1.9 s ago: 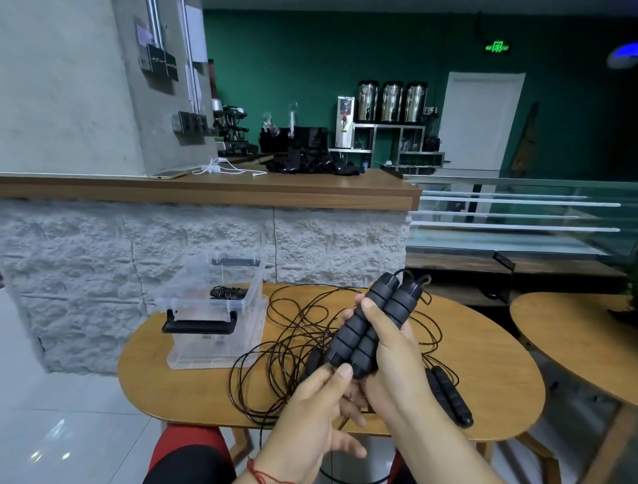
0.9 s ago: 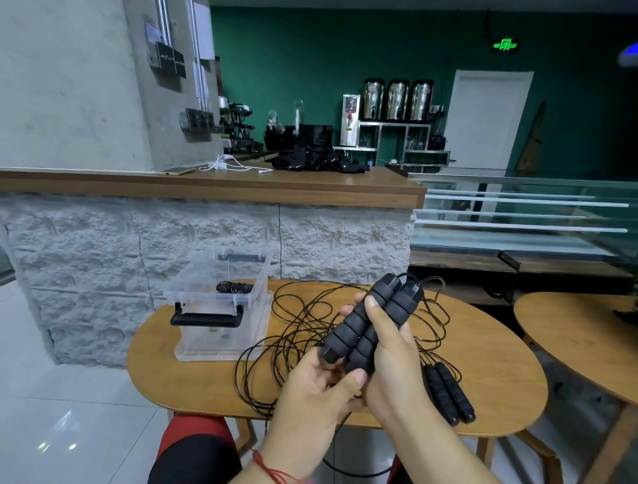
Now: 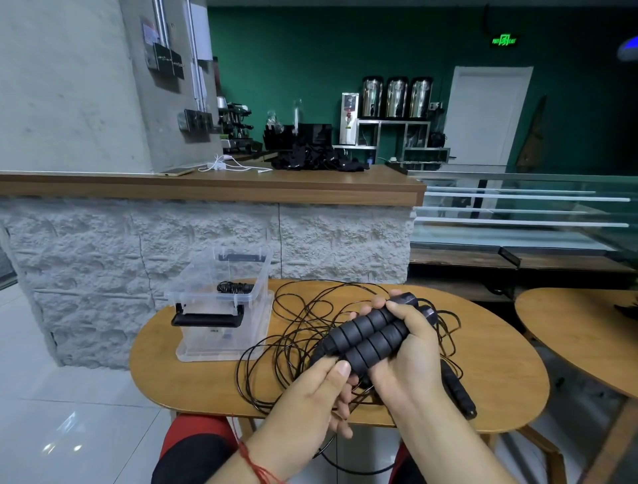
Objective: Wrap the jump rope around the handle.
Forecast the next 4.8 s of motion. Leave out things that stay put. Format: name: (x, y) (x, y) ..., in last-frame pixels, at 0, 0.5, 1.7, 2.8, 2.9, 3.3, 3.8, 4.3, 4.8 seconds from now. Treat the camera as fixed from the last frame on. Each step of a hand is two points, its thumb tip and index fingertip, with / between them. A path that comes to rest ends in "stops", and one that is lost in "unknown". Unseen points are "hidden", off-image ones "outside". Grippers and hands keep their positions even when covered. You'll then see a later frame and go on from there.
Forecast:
black jump rope with foam handles: (377, 335) (377, 336) (381, 338) (321, 316) (320, 315) (300, 291) (268, 292) (241, 282) (334, 347)
left hand: (344, 362)/(358, 378) (343, 357)/(358, 378) (338, 341)/(357, 341) (328, 328)/(317, 326) (327, 327)/(319, 329) (338, 297)/(345, 295) (293, 281)/(296, 279) (268, 277)/(264, 289) (365, 345)/(335, 342)
right hand: (380, 302)/(389, 295) (380, 302)/(389, 295) (386, 299)/(381, 284) (366, 310)/(372, 324) (394, 288)/(402, 288) (364, 310)/(356, 340) (371, 373)/(387, 395) (424, 327)/(429, 349) (393, 283)/(402, 293)

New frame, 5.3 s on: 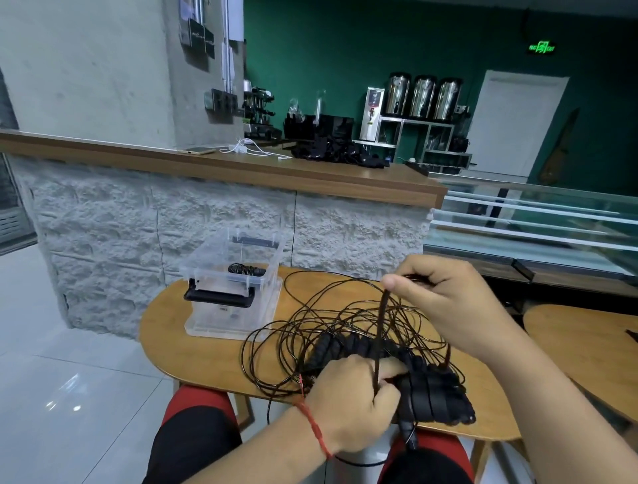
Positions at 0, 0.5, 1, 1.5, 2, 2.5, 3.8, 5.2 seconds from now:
black jump rope with foam handles: (404, 391) (370, 341) (310, 326) (311, 341) (374, 390) (399, 401) (378, 381) (343, 378)
left hand: (388, 381)/(407, 364) (345, 333)/(372, 330) (298, 318)/(318, 333) (290, 332)/(302, 329) (361, 361)/(361, 380) (383, 389)/(392, 377) (380, 407)/(389, 384) (355, 382)/(345, 346)
right hand: (385, 280)/(394, 295) (388, 341)/(387, 359) (349, 391)/(352, 392) (330, 437)/(342, 419) (380, 322)/(384, 332) (377, 309)/(386, 322) (356, 344)/(367, 356) (368, 375)/(371, 382)

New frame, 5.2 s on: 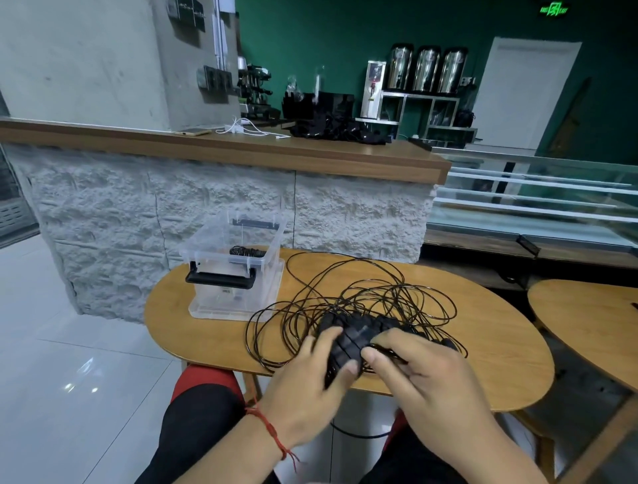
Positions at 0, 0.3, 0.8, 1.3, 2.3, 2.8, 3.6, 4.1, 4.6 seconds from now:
black jump rope with foam handles: (344, 355) (368, 381) (364, 367) (336, 321) (307, 320) (323, 315) (374, 365) (359, 380) (333, 338)
left hand: (356, 359)/(347, 324) (386, 395)/(379, 351) (382, 391)/(361, 329) (330, 313)/(341, 310) (313, 311)/(317, 322) (334, 322)/(327, 305) (393, 378)/(391, 322) (353, 353)/(368, 361) (337, 337)/(340, 313)
right hand: (368, 351)/(372, 358) (364, 333)/(368, 349) (354, 312)/(356, 323) (350, 318)/(356, 358) (381, 346)/(386, 351) (395, 320)/(389, 328) (358, 330)/(372, 336) (349, 344)/(369, 349) (353, 336)/(352, 350)

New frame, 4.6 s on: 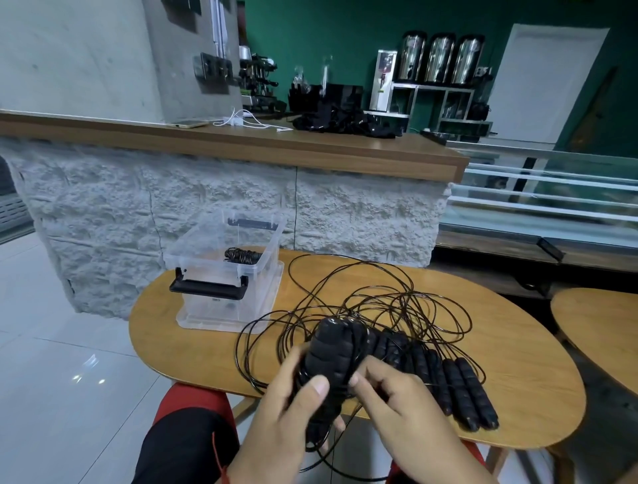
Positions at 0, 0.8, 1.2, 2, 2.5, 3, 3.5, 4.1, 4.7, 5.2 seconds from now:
black jump rope with foam handles: (327, 377) (285, 353) (330, 387) (347, 391) (321, 282) (341, 251) (344, 275) (348, 294) (335, 269) (322, 268)
left hand: (330, 385)/(336, 347) (300, 362)/(294, 332) (338, 401)/(327, 341) (364, 419)/(347, 358) (333, 287)/(328, 284) (349, 260)/(344, 250) (351, 283)/(348, 274) (357, 299)/(354, 288) (330, 255)/(341, 266) (318, 256)/(329, 261)
right hand: (352, 373)/(351, 387) (388, 413)/(393, 421) (317, 468)/(330, 462) (348, 369)/(353, 376) (350, 311)/(355, 327) (352, 258)/(354, 261) (342, 271)/(351, 271) (347, 283)/(358, 285) (348, 268)/(341, 270) (344, 272)/(353, 249)

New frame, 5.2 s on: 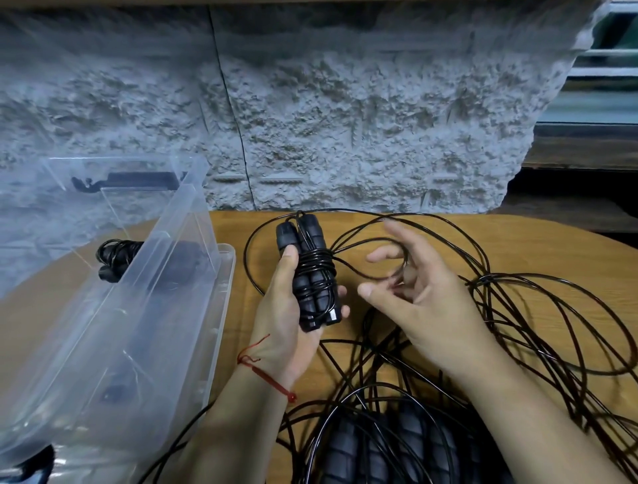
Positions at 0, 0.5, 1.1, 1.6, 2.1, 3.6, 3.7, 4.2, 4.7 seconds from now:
black jump rope with foam handles: (311, 271) (328, 272) (353, 298) (352, 300) (359, 304) (368, 287) (366, 287) (382, 279) (376, 312)
left hand: (296, 248)/(323, 249) (312, 245)/(360, 253) (341, 259)/(381, 277) (340, 264)/(380, 283) (351, 271)/(369, 277) (351, 284)/(344, 292) (347, 282)/(341, 288) (366, 296)/(368, 290) (360, 300)/(359, 311)
right hand: (366, 286)/(382, 224) (392, 260)/(393, 227) (362, 299)/(345, 271) (354, 308)/(335, 275) (358, 301)/(341, 280) (387, 288)/(367, 276) (382, 293)/(366, 278) (386, 291)/(379, 290) (364, 313)/(355, 271)

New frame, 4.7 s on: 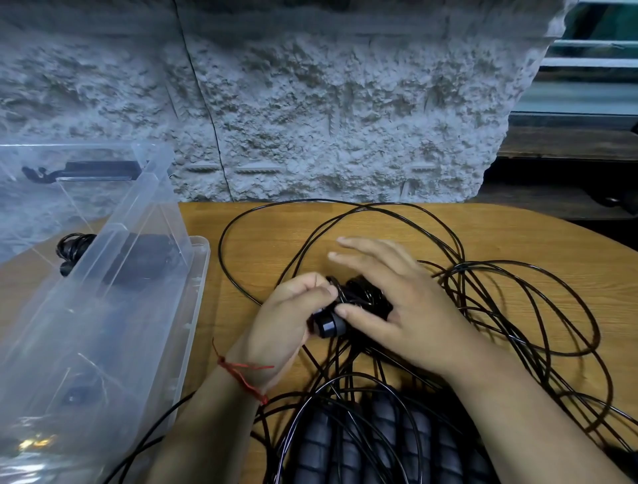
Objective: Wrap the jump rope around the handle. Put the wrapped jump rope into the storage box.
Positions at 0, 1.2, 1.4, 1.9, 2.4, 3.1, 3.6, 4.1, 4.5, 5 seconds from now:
black jump rope with foam handles: (351, 302) (375, 286) (360, 294) (346, 292) (347, 289) (322, 190) outside outside (55, 310) (77, 311)
left hand: (335, 291)/(334, 303) (383, 287)/(352, 314) (343, 266)/(324, 294) (312, 253)/(325, 255) (334, 306)/(329, 254) (324, 234)/(296, 209) unknown
right hand: (339, 304)/(329, 262) (357, 296)/(364, 275) (334, 315)/(346, 274) (333, 315)/(332, 278) (354, 313)/(354, 245) (360, 177)/(383, 139) outside outside (69, 323)/(61, 294) (71, 338)/(80, 272)

